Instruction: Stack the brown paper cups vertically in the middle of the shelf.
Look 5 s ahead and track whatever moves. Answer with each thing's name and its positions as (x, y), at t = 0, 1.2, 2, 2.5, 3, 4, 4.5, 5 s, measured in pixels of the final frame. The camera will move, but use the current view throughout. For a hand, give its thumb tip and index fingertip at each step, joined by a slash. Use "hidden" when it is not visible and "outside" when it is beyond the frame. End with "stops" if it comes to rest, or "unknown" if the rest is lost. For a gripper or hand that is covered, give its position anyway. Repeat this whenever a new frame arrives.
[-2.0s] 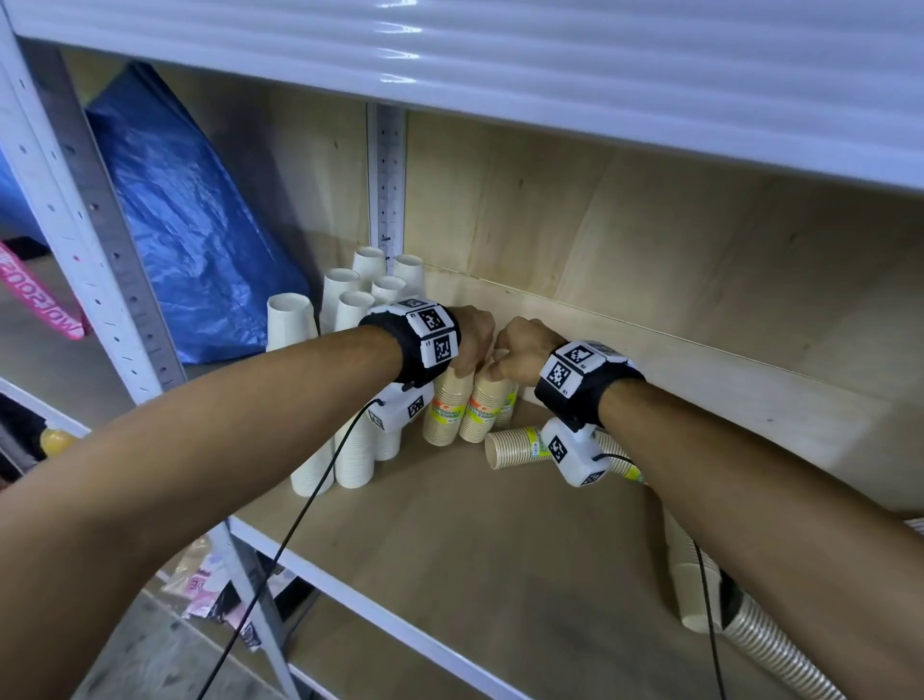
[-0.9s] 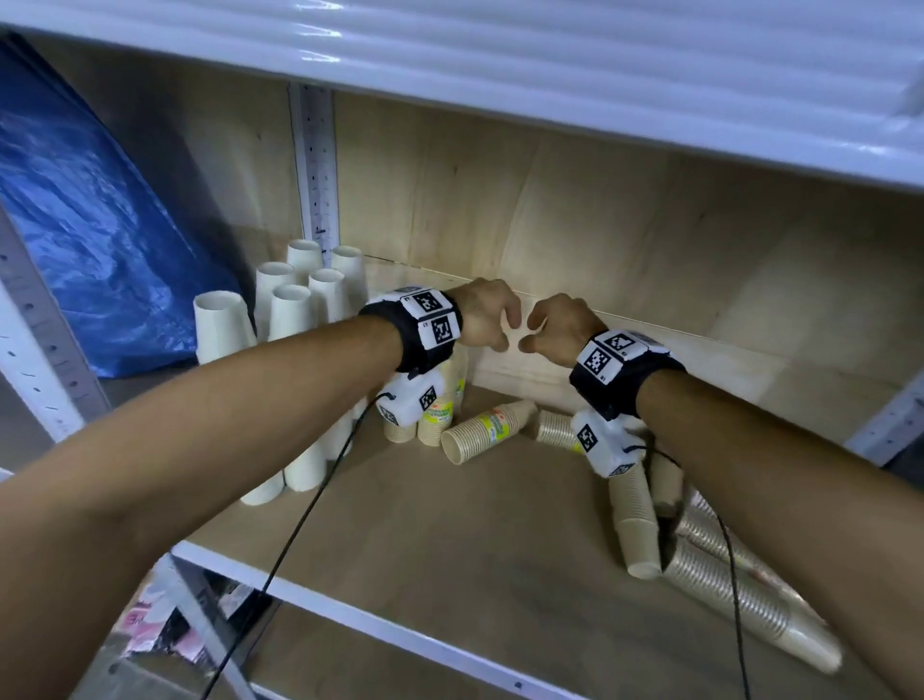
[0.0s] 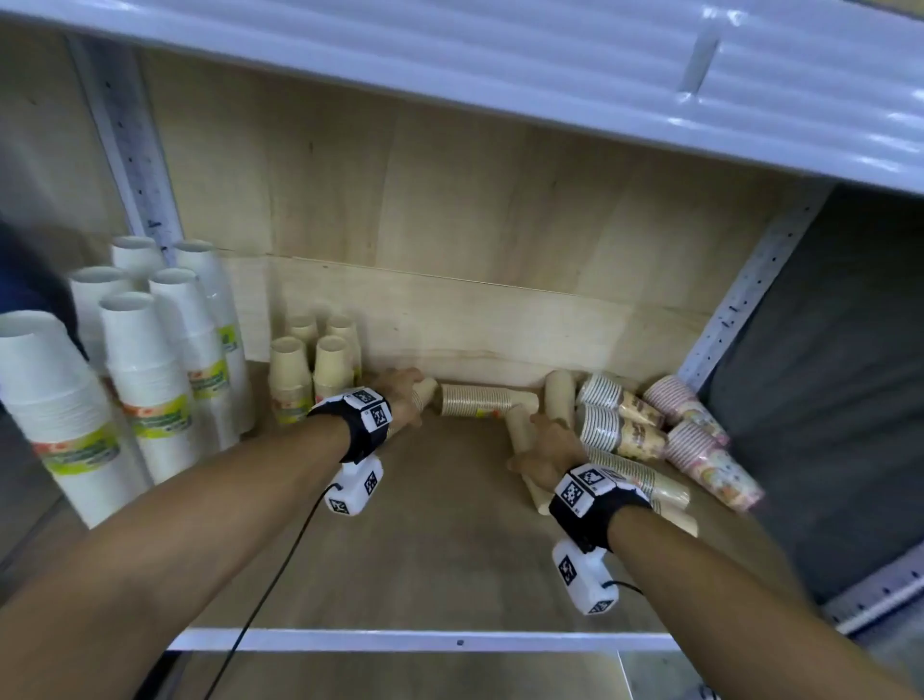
brown paper cup stack: (419, 394) (423, 369) (441, 432) (438, 430) (442, 433) (320, 449) (271, 455) (269, 456)
brown paper cup stack: (527, 452) (516, 442) (484, 439) (483, 437) (485, 439) (378, 451) (325, 455) (318, 455)
left hand: (422, 424)/(421, 374) (428, 394)/(418, 357) (456, 419)/(456, 376) (459, 385)/(458, 365) (459, 387)/(460, 363) (325, 387)/(338, 369) (277, 397)/(295, 376) (274, 395)/(296, 379)
right hand: (504, 462)/(527, 427) (519, 410)/(528, 403) (479, 399)/(483, 375) (491, 379)/(488, 372) (490, 380)/(492, 370) (378, 391)/(386, 375) (322, 400)/(332, 376) (317, 398)/(331, 378)

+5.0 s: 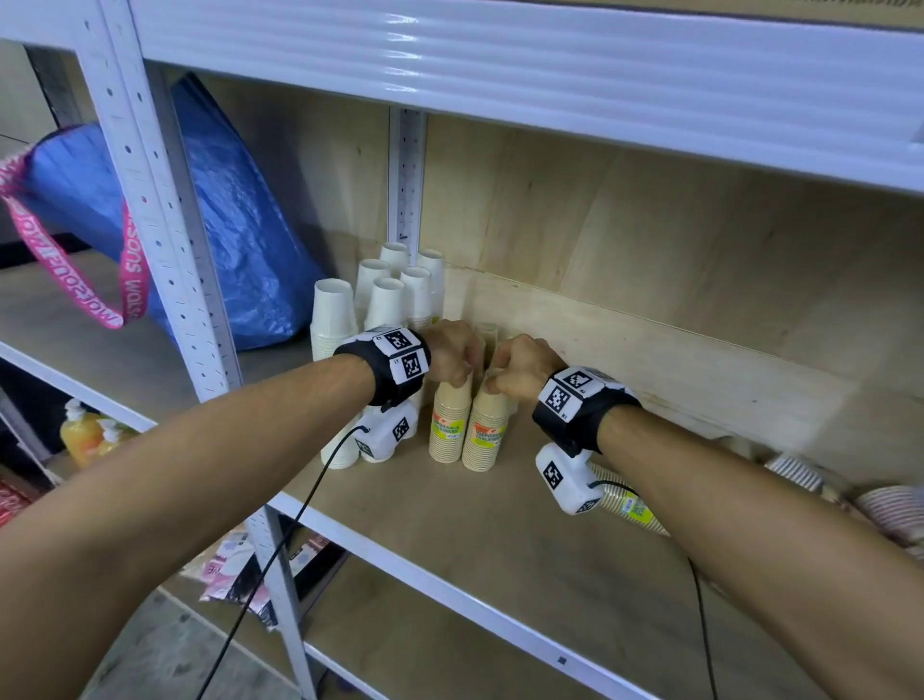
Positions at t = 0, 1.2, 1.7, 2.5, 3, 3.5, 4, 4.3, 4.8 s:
brown paper cup stack: (449, 417) (473, 394) stops
brown paper cup stack: (487, 426) (503, 399) stops
brown paper cup stack: (631, 504) (631, 504) (663, 517) (654, 500) (601, 471) (528, 451) (447, 435) (432, 440) (432, 440)
brown paper cup stack: (782, 608) (782, 608) (802, 616) (784, 593) (721, 533) (604, 476) (502, 454) (481, 455) (474, 453)
left hand: (457, 377)/(475, 369) (683, 496)/(702, 461) (671, 539)/(694, 502) (660, 522)/(691, 491) (633, 466)/(651, 430) (546, 424)/(555, 396) (457, 413)/(466, 388) (443, 413)/(453, 386) (445, 409)/(451, 393)
right hand: (489, 387)/(503, 375) (771, 548)/(791, 524) (808, 655)/(801, 588) (804, 623)/(813, 590) (730, 511)/(728, 480) (611, 448)/(604, 421) (499, 423)/(507, 404) (471, 420)/(494, 411) (469, 412)/(492, 405)

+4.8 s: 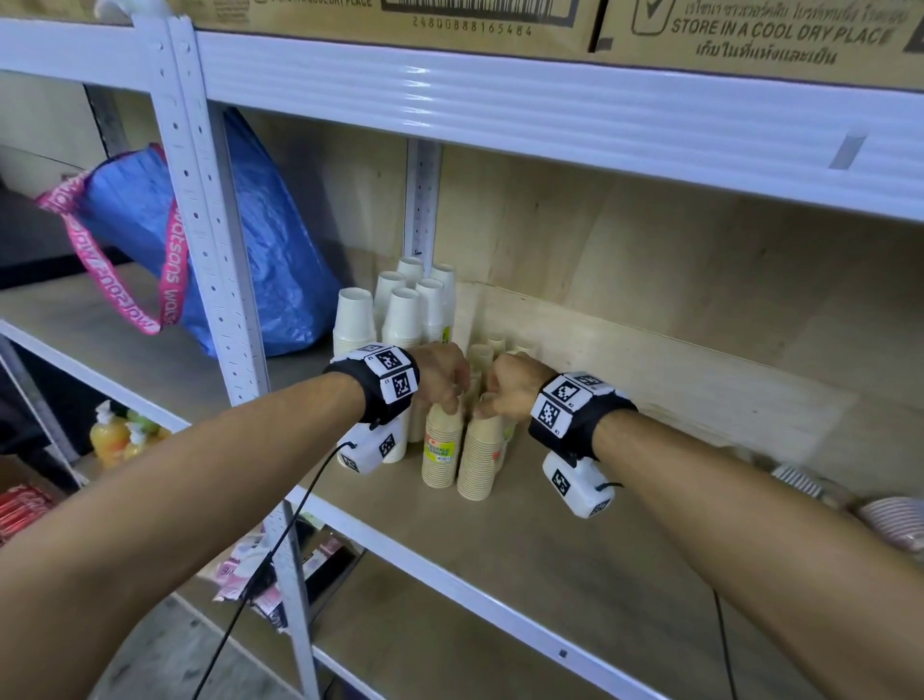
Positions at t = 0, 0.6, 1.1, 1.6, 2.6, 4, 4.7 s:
brown paper cup stack: (442, 440) (441, 441) (441, 441) (456, 410) stops
brown paper cup stack: (481, 452) (480, 448) (479, 447) (495, 408) stops
brown paper cup stack: (749, 483) (749, 483) (749, 483) (749, 483) (754, 480) (745, 470) (675, 456)
brown paper cup stack: (790, 570) (790, 570) (790, 570) (790, 570) (790, 570) (796, 564) (716, 491)
left hand: (454, 410)/(460, 395) (454, 410)/(455, 397) (455, 409)/(456, 397) (531, 358)/(539, 337) (744, 492)/(737, 458) (719, 500)/(702, 462) (678, 428)/(683, 412)
right hand: (477, 413)/(499, 405) (473, 415)/(495, 397) (471, 411)/(496, 392) (534, 375)/(559, 378) (826, 569)/(833, 552) (818, 594)/(829, 556) (722, 474)/(726, 447)

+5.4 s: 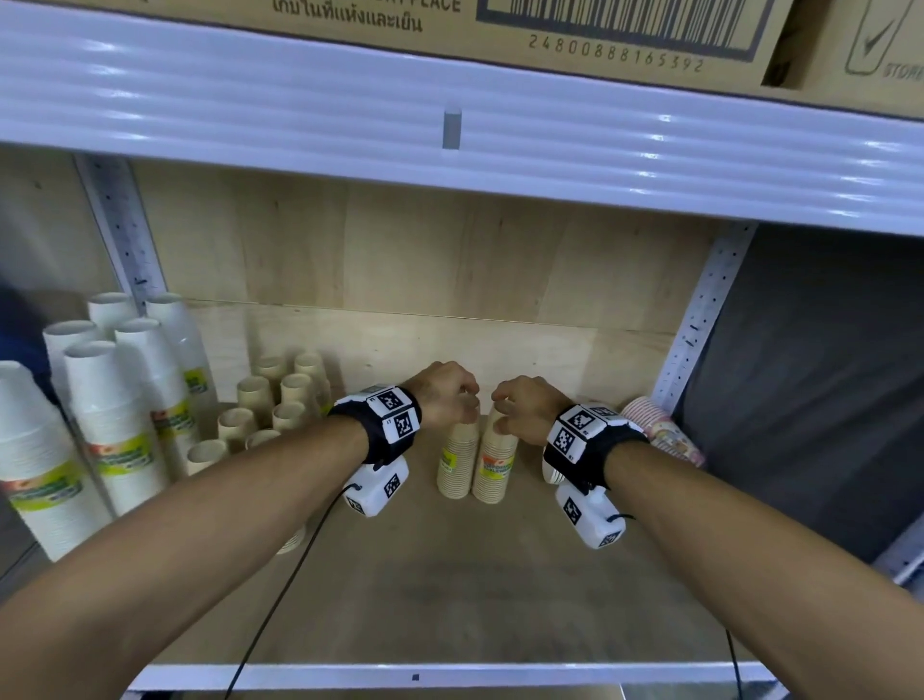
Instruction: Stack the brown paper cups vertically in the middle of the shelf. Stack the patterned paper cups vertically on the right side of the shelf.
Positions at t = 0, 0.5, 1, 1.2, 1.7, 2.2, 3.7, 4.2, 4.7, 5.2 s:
brown paper cup stack: (458, 455) (456, 457) (457, 452) (458, 454) (427, 472) (302, 548) (169, 587) stops
brown paper cup stack: (495, 458) (495, 459) (494, 459) (496, 459) (469, 469) (364, 539) (241, 485) stops
left hand: (479, 411)/(475, 387) (479, 418)/(480, 388) (480, 415)/(482, 391) (482, 414)/(479, 396) (436, 434)/(447, 418) (312, 476)/(327, 457) (301, 409)/(318, 382) (501, 405)/(507, 380) (592, 460)/(604, 421) (601, 481)/(603, 440)
right hand: (496, 421)/(495, 403) (495, 424)/(500, 411) (494, 423)/(498, 406) (494, 422)/(498, 406) (464, 432)/(461, 417) (355, 493)/(357, 478) (321, 442)/(331, 419) (556, 431)/(566, 418) (664, 491)/(683, 455) (661, 504)/(695, 452)

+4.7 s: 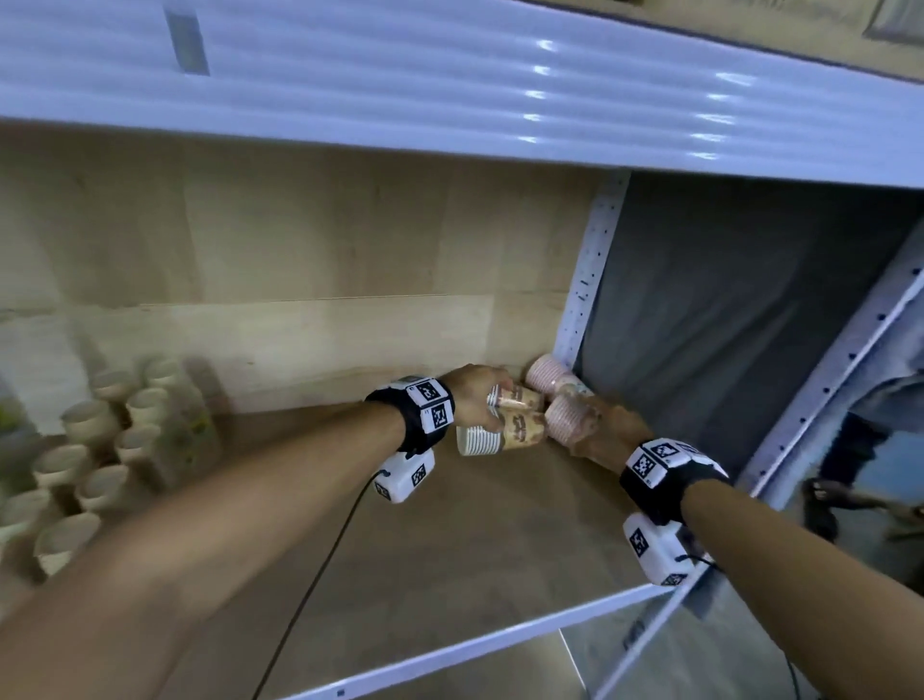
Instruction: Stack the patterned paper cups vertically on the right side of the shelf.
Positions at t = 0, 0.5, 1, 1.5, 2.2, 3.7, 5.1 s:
orange-brown patterned cup stack: (501, 434) (507, 431) (505, 431) (484, 428) (430, 435) (273, 483) (259, 449)
pink patterned cup stack: (572, 417) (579, 416) (577, 418) (569, 419) (514, 445) (277, 544) (421, 407)
left hand: (500, 428)/(509, 387) (513, 445)/(512, 404) (503, 448)/(510, 408) (488, 452)/(491, 400) (440, 455)/(439, 403) (291, 492)/(260, 440) (466, 404)/(462, 356)
right hand: (570, 445)/(584, 407) (570, 456)/(595, 401) (579, 455)/(596, 406) (572, 414)/(583, 391) (519, 421)/(528, 389) (324, 470)/(321, 424) (518, 403)/(515, 370)

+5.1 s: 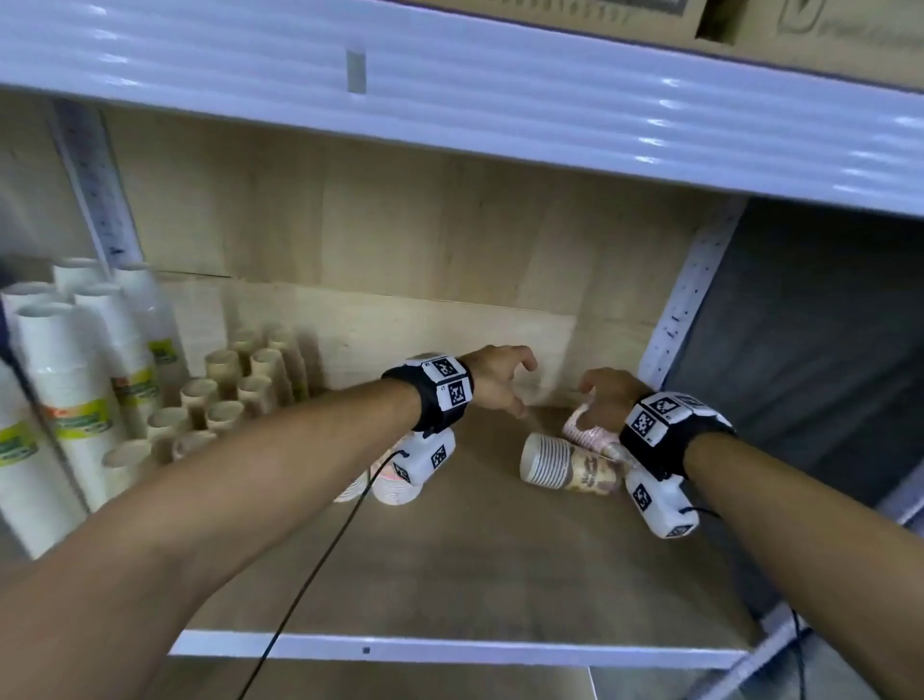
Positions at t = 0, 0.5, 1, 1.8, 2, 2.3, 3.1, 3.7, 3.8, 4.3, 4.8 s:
orange-brown patterned cup stack: (569, 466) (574, 468) (575, 471) (536, 388) (528, 384) (524, 388) (522, 390) (520, 389) (520, 389) (522, 389) (520, 400)
pink patterned cup stack: (598, 436) (612, 425) (612, 422) (602, 396) (589, 382) (574, 381) (580, 373) (576, 374) (576, 374) (579, 378) hidden
left hand: (528, 413)/(533, 368) (583, 475)/(593, 417) (570, 482)/(583, 451) (551, 405)/(542, 364) (545, 398)/(528, 358) (543, 397)/(515, 359) (538, 369)/(517, 366) (530, 372)/(518, 366) (533, 372)/(518, 364) (541, 371)/(516, 348) (455, 336)/(434, 323)
right hand: (582, 425)/(585, 393) (613, 445)/(612, 422) (618, 445)/(625, 441) (602, 396)/(605, 376) (578, 383)/(583, 367) (558, 378)/(561, 369) (554, 369)/(565, 371) (562, 363)/(568, 357) (561, 363)/(566, 356) (561, 357)/(568, 340) (464, 338)/(469, 316)

